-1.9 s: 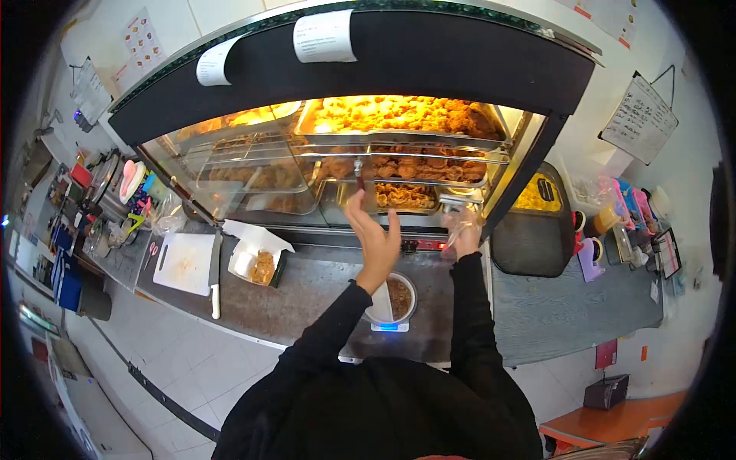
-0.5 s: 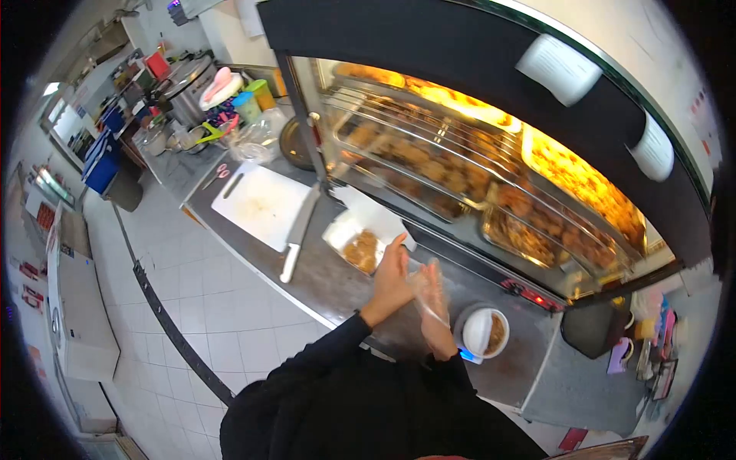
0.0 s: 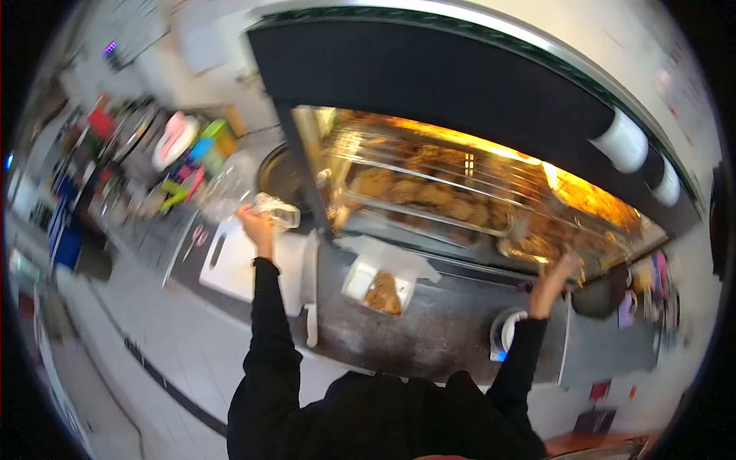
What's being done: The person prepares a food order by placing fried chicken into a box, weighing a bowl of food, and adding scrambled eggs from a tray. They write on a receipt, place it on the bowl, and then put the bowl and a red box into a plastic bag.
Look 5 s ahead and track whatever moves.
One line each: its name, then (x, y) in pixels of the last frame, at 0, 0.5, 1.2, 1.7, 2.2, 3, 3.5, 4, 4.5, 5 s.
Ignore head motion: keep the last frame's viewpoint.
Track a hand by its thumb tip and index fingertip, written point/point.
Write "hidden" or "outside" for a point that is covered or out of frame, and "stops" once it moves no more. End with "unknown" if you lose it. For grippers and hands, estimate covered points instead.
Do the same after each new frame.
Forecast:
white paper food bowl with divider: (512, 330) (512, 330) (512, 330) (518, 334) (538, 331) (559, 346) (559, 346) (551, 343) (597, 357) (616, 339)
takeaway box of fried chicken: (381, 285) (381, 285) (381, 285) (380, 285) (383, 288) (402, 305) (401, 305) (471, 329) (564, 353) (593, 336)
white printed receipt: (622, 141) (622, 141) (595, 199) hidden hidden (354, 296) (354, 297) (459, 315) (548, 320) (606, 318)
white printed receipt: (666, 182) (666, 182) (642, 225) (506, 359) (522, 357) (498, 372) (500, 363) (532, 366) (585, 377) (629, 348)
clear plastic glove: (276, 212) (283, 206) (296, 195) (296, 195) hidden hidden hidden hidden hidden hidden
left hand: (265, 212)/(250, 207) (279, 138)/(249, 129) (590, 215)/(590, 207) (350, 273)/(340, 274) (354, 286)/(346, 291) (370, 309)/(362, 310) (369, 309)/(360, 309) (434, 316)/(422, 323) (555, 341)/(544, 342) (611, 319)/(609, 315)
right hand: (566, 259)/(577, 253) (579, 249)/(592, 256) (651, 237)/(650, 221) (524, 348)/(516, 349) (539, 354)/(538, 348) (488, 384)/(499, 365) (492, 374)/(492, 372) (551, 357)/(542, 361) (600, 367)/(594, 371) (635, 350)/(635, 345)

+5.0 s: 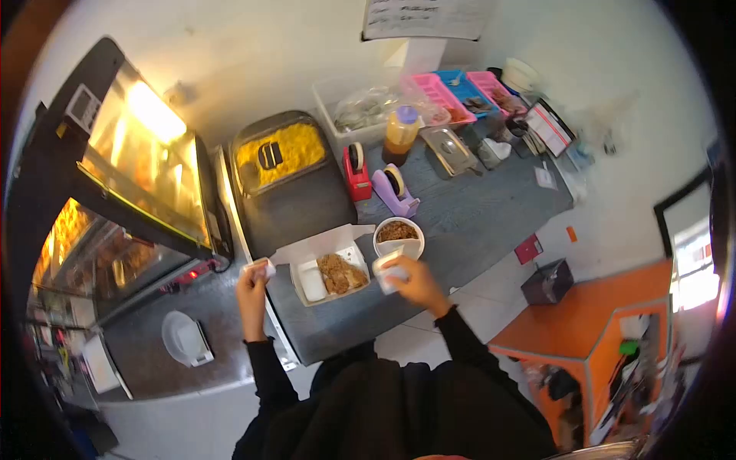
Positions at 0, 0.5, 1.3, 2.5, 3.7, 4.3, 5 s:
white printed receipt: (261, 270) (340, 171) hidden (197, 181) (188, 116) hidden hidden
white printed receipt: (389, 273) (364, 275) (331, 277) stops
black mesh food cover: (290, 182) (290, 182) (285, 185) (264, 120) (272, 89) (264, 89) (264, 89)
metal tray of scrambled eggs: (279, 155) (279, 155) (279, 155) (280, 157) (285, 183) (274, 178) (280, 182)
black serving scoop: hidden (249, 177) (249, 177) (249, 177) (249, 177) (301, 203) (303, 198)
left hand: (264, 270)/(266, 263) (349, 202)/(314, 156) (237, 230)/(246, 245) (184, 173)/(187, 167) (173, 106)/(185, 98) (253, 205)/(250, 224) (267, 224)/(275, 231)
right hand: (392, 277)/(387, 267) (323, 295)/(314, 282) (353, 190)/(360, 201) (288, 185)/(285, 185) (314, 152)/(312, 142) (313, 203)/(294, 192) (297, 202)/(301, 204)

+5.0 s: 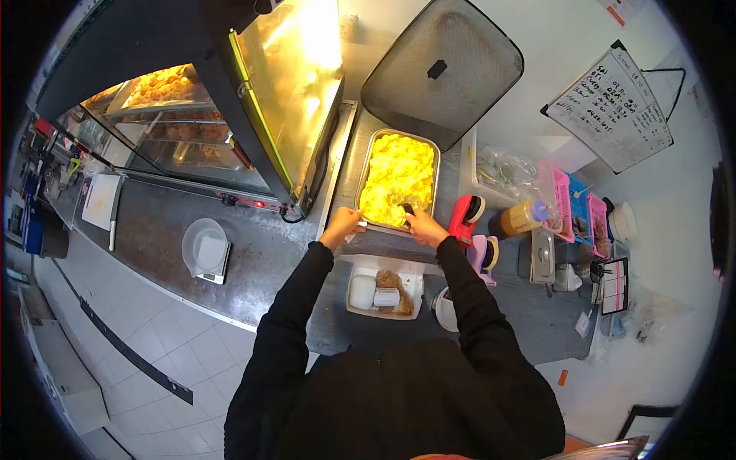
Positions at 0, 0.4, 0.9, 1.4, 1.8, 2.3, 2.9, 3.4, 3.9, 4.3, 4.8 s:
white printed receipt: hidden (359, 227) (320, 236) (332, 248) (321, 255) (422, 251) (528, 244) (530, 268) (497, 310) (492, 326) (464, 336)
black serving scoop: (407, 210) (423, 205) (464, 314) (467, 318) (465, 303) (400, 206) stops
small packet of green condiment: hidden hidden hidden hidden hidden hidden hidden hidden hidden (551, 194) (514, 322)
left hand: (362, 210)/(363, 221) (356, 216)/(358, 216) (324, 235)/(320, 218) (334, 248)/(331, 232) (321, 254)/(317, 238) (429, 260)/(414, 230) (539, 269)/(525, 224) (543, 291)/(526, 247) (512, 330)/(495, 289) (505, 346)/(492, 305) (476, 356)/(460, 315)
right hand: (404, 214)/(406, 218) (434, 207)/(433, 214) (471, 326)/(471, 320) (464, 335)/(478, 324) (471, 323)/(475, 312) (534, 212)/(527, 208) (506, 177)/(506, 176) (518, 173)/(517, 172) (520, 188)/(523, 184) (548, 184)/(553, 189) (509, 318)/(516, 308)

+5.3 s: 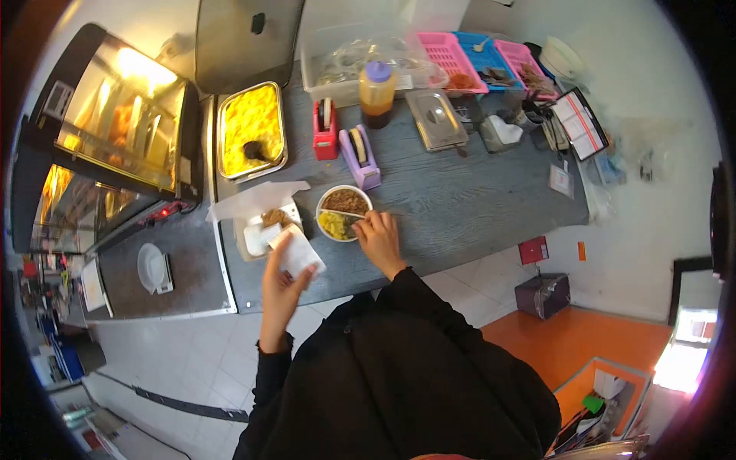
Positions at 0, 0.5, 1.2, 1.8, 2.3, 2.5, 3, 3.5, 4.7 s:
white printed receipt: (298, 252) (423, 230) (527, 280) (548, 361) (554, 379) (559, 382) (565, 377) (555, 345) (526, 339)
blue ballpoint pen: hidden hidden (570, 426) (570, 426) (580, 420) (575, 418) (603, 429) (627, 391) hidden
left hand: (312, 269)/(291, 236) (413, 242)/(413, 223) (521, 273)/(518, 264) (550, 339)/(545, 343) (556, 363)/(552, 364) (559, 368)/(556, 367) (561, 370)/(561, 361) (548, 341)/(546, 329) (530, 334)/(525, 324)
right hand: (357, 229)/(362, 225) (408, 234)/(409, 220) (535, 306)/(515, 305) (525, 389)/(513, 387) (571, 424)/(574, 426) (570, 421)/(570, 423) (603, 433)/(610, 424) (624, 397)/(631, 385) outside

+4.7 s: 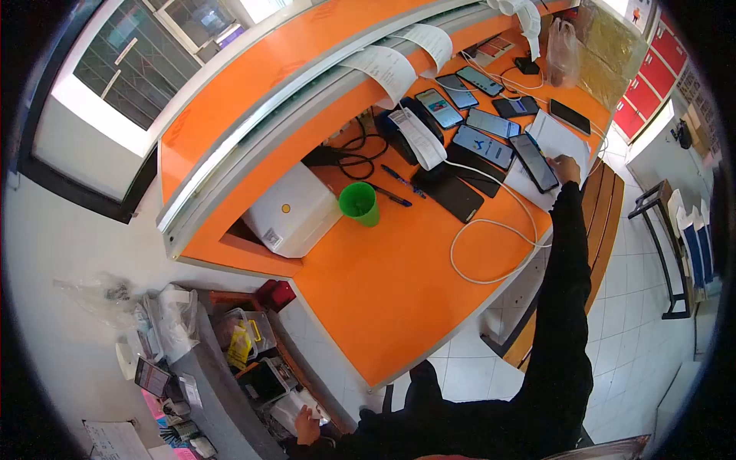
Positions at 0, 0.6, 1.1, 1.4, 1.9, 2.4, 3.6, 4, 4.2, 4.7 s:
white printed receipt: (313, 412) (308, 408) outside outside stops
blue ballpoint pen: hidden (581, 190) (272, 407) outside outside outside outside stops
left hand: (306, 409)/(305, 405) (306, 406)/(306, 398) outside outside outside outside outside outside outside outside
right hand: (551, 160)/(557, 162) (594, 187)/(586, 178) (254, 403)/(249, 391) outside outside outside outside outside outside (129, 366)/(129, 364)

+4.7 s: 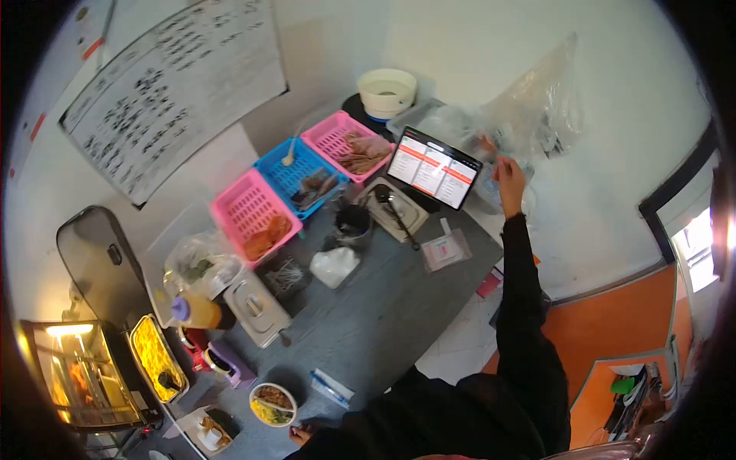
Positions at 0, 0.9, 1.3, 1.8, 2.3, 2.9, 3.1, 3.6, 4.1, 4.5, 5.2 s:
clear round plastic lid: hidden (433, 131) (428, 99) (311, 339) (323, 394) (409, 275) (428, 229) (369, 246) (297, 385) (268, 408) (268, 409)
clear round plastic lid: hidden (433, 131) (428, 99) (316, 337) (327, 392) (413, 272) (460, 207) hidden hidden hidden hidden
left hand: (289, 403)/(275, 405) (329, 383)/(312, 381) (343, 318)/(326, 312) (288, 371)/(286, 345) (339, 416)/(335, 411) (430, 317)/(426, 314) (425, 274)/(427, 272) (353, 289)/(360, 289) (291, 430)/(289, 429) (259, 428)/(264, 421) (255, 416)/(260, 416)
right hand: (499, 163)/(496, 159) (439, 131)/(445, 117) (440, 106)/(445, 99) (343, 348)/(358, 347) (342, 429)/(344, 402) (443, 297)/(432, 279) (487, 216)/(477, 206) (416, 167)/(401, 169) (296, 365)/(292, 369) (256, 389)/(258, 385) (255, 390)/(256, 386)

